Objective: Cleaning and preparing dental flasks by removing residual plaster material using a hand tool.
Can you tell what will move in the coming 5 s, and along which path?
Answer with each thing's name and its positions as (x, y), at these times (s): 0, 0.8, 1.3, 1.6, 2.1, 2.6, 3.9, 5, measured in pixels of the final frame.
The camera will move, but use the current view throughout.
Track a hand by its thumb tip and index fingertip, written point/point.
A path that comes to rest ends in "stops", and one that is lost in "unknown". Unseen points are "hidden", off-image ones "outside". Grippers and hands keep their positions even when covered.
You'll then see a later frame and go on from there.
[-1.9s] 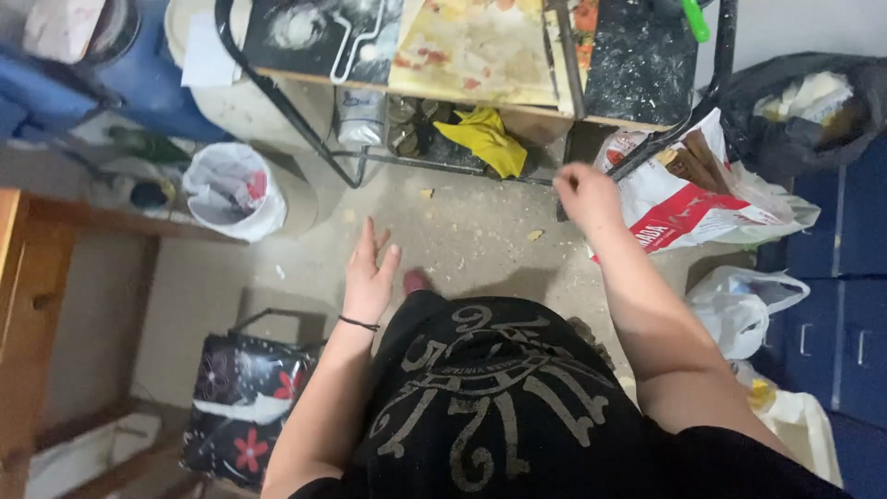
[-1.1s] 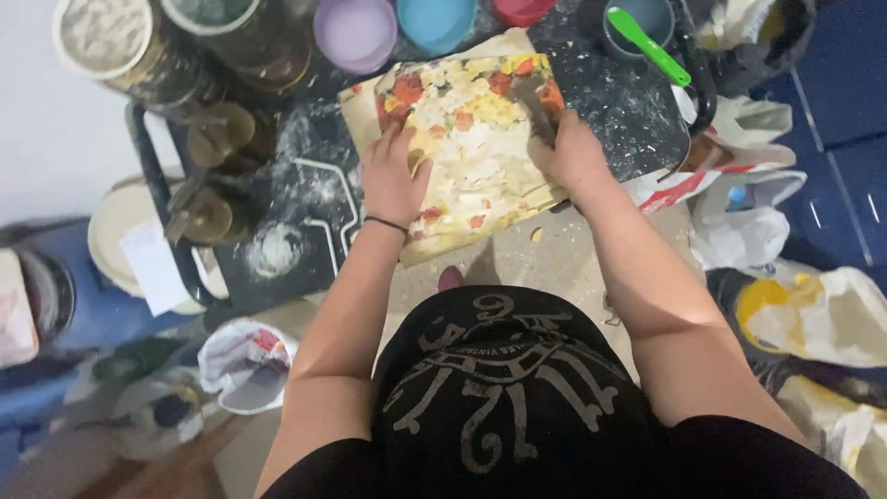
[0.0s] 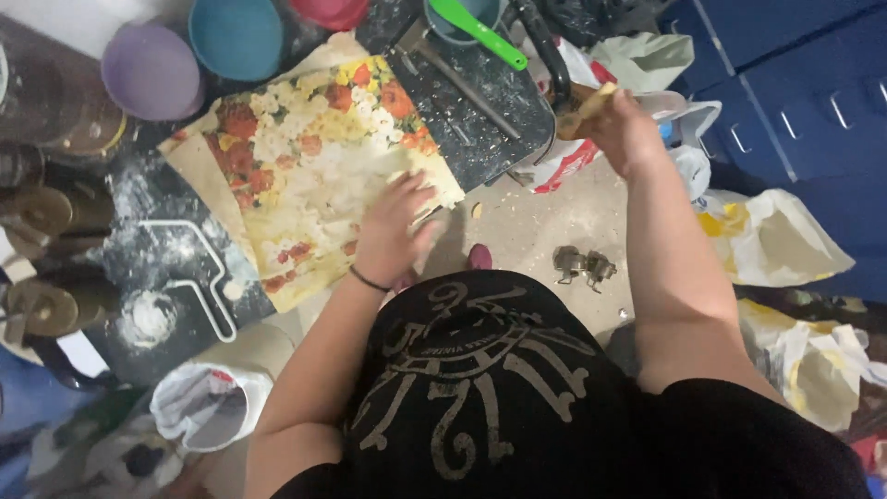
floral paper sheet: (326, 173) (333, 180) (403, 178) (592, 195) (664, 176) (656, 128) (737, 189) (277, 245)
left hand: (439, 221)/(436, 190) (246, 278)/(242, 270) (295, 256)/(284, 228) (474, 240)/(476, 210) (599, 180)/(603, 142) (596, 116)/(597, 127) (611, 179)/(636, 163) (293, 334)/(270, 311)
right hand: (620, 90)/(602, 96) (393, 169)/(407, 149) (491, 208)/(497, 168) (657, 261)/(675, 227) (723, 169)/(746, 154) (708, 96)/(693, 94) (870, 144)/(847, 160) (414, 260)/(412, 258)

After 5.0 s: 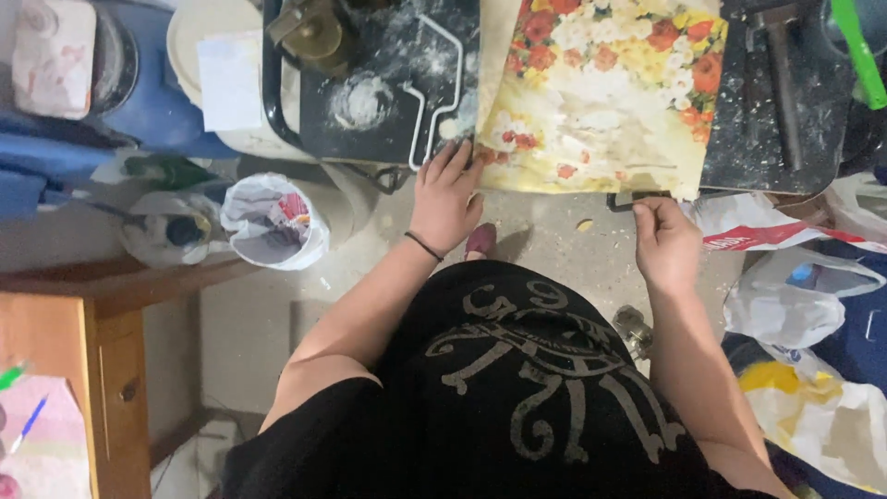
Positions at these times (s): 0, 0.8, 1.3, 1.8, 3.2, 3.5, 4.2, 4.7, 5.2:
brass dental flask in clamp: (316, 35) (317, 31) (340, 40) (293, 212) (473, 221) (513, 180) (518, 163) hidden hidden
brass dental flask in clamp: outside outside hidden hidden hidden (531, 181) hidden hidden hidden
left hand: (478, 197)/(482, 162) (297, 40)/(281, 19) (325, 43)/(311, 28) (277, 232)/(279, 222) (482, 230)/(480, 232) (521, 191)/(517, 191) (525, 229)/(523, 228) (627, 346)/(634, 329) (655, 382)/(643, 365)
right hand: (642, 206)/(637, 205) (579, 235)/(570, 226) unknown

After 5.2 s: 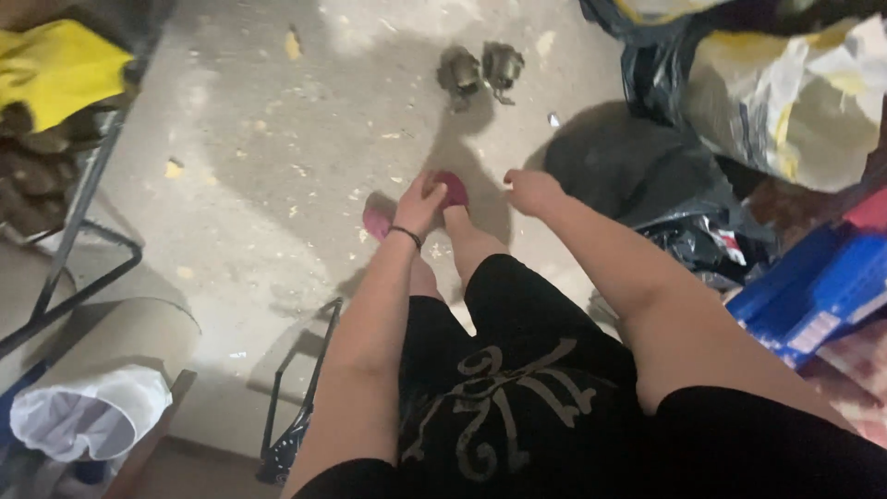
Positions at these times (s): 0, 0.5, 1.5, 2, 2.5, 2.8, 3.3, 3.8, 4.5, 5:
brass dental flask in wide clamp: (460, 72) (460, 72) (458, 80) (449, 72) (306, 256) (194, 454) outside outside outside outside
round brass dental flask: (502, 65) (502, 65) (512, 119) (507, 117) (486, 196) (406, 273) outside outside hidden hidden
metal screw clamp frame: (500, 78) (500, 78) (521, 117) (516, 116) (493, 190) (406, 272) outside outside outside hidden
left hand: (444, 184)/(428, 171) (473, 131)/(461, 125) (486, 120)/(471, 108) (478, 115)/(469, 105) (319, 268)/(304, 260) (181, 478)/(180, 470) outside outside outside unknown
right hand: (504, 197)/(506, 187) (506, 132)/(509, 127) (516, 120)/(520, 138) (518, 120)/(524, 138) (490, 198)/(508, 210) (410, 308)/(448, 292) outside unknown

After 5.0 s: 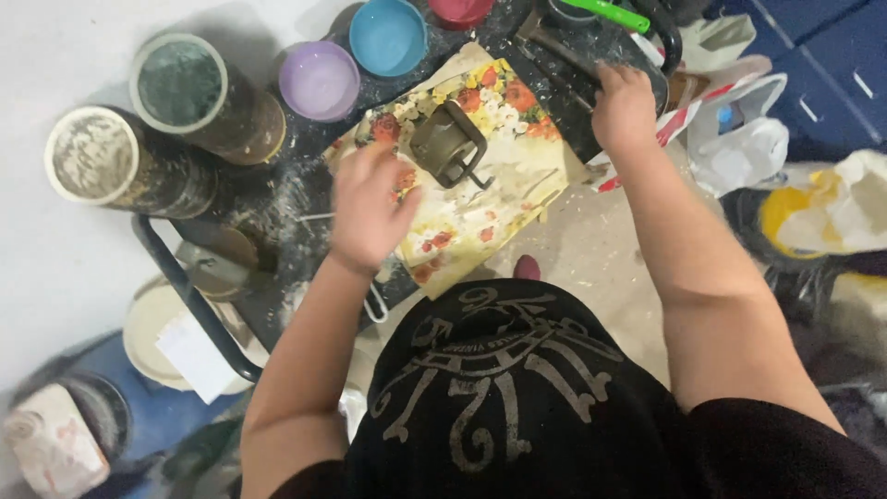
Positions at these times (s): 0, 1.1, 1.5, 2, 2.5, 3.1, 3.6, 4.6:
metal hammer: (568, 55) (569, 130) (553, 139) (526, 161) (526, 96) (478, 221) stops
round brass dental flask: (443, 140) (452, 138) (453, 137) (455, 141) (457, 142) (449, 143) (462, 148) (487, 158)
metal screw clamp frame: (462, 161) (468, 153) (465, 151) (467, 153) (469, 154) (463, 133) (462, 137) (478, 158)
left hand: (417, 186)/(412, 166) (456, 101)/(448, 121) (453, 102)/(446, 120) (454, 99)/(448, 117) (462, 101)/(449, 113) (450, 147)/(429, 119) (493, 168)/(461, 131) (491, 152)/(489, 149)
right hand: (603, 94)/(598, 65) (583, 170)/(583, 194) (577, 172)/(583, 199) (561, 195)/(570, 204) (554, 130)/(556, 102) (459, 164)/(479, 164) (454, 172)/(479, 166) (434, 155)/(475, 160)

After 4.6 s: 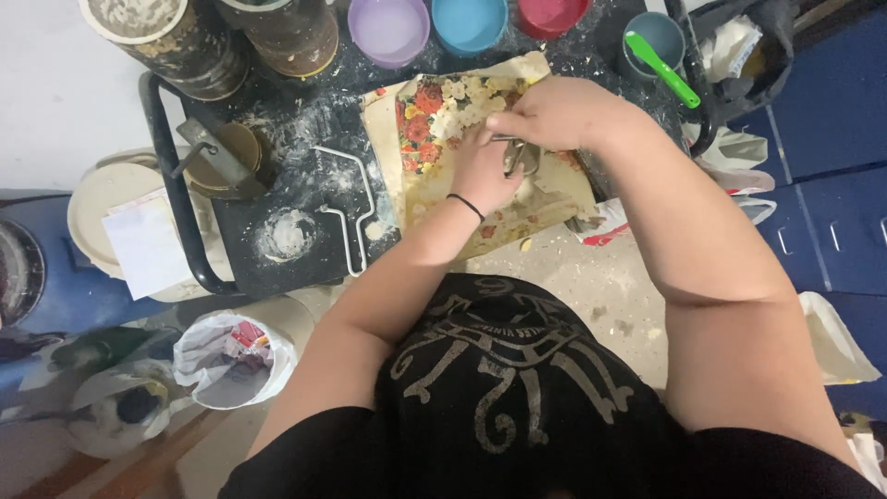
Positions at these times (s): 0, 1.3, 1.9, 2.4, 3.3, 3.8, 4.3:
round brass dental flask: (518, 155) (517, 144) (514, 145) (514, 156) (522, 199) (526, 222) (537, 219)
metal screw clamp frame: (513, 150) (503, 133) (503, 134) (497, 136) (300, 89) (302, 100) (302, 100)
left hand: (523, 153)/(521, 150) (517, 151)/(506, 118) (510, 149)/(510, 122) (507, 150)/(498, 131) (324, 106)/(296, 90) (383, 155)/(380, 147) (356, 118)/(356, 112)
right hand: (480, 126)/(511, 150) (511, 92)/(526, 118) (524, 178)/(537, 92) (498, 196)/(525, 135) (533, 208)/(539, 199) (537, 233)/(544, 220) (546, 236)/(556, 218)

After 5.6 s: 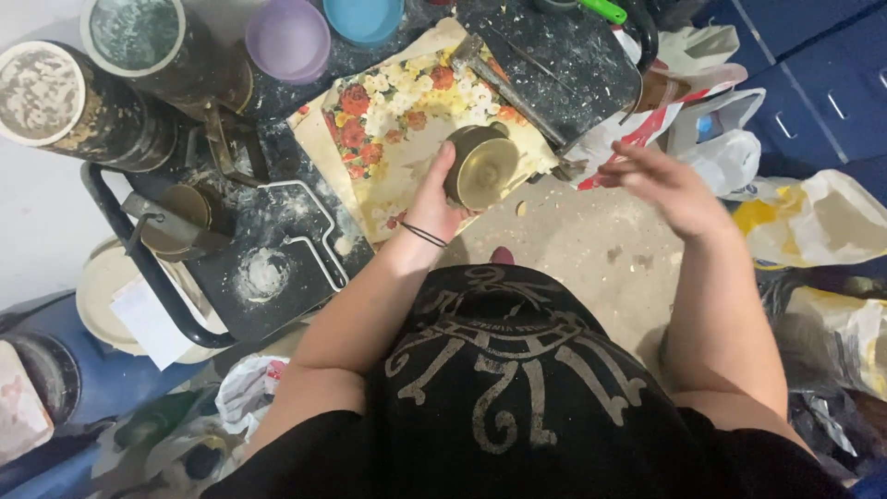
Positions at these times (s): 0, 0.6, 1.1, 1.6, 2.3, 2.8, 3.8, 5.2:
metal hammer: (510, 97) (496, 76) (487, 118) (499, 115) (508, 120) (518, 108) (535, 87) (512, 123)
round brass dental flask: (481, 166) (428, 123) (431, 119) (449, 113) (459, 123) (457, 123) (432, 125) (456, 118)
left hand: (456, 124)/(471, 143) (450, 153)/(413, 86) (451, 150)/(419, 100) (472, 141)/(435, 88) (482, 145)/(442, 83) (474, 149)/(448, 79) (453, 118)/(417, 93) (471, 153)/(451, 82)
right hand: (618, 166)/(614, 144) (538, 127)/(528, 81) (513, 140)/(511, 158) (531, 143)/(541, 158) (536, 150)/(544, 161) (546, 142)/(551, 155) (553, 134)/(547, 155) (536, 165)/(541, 176)

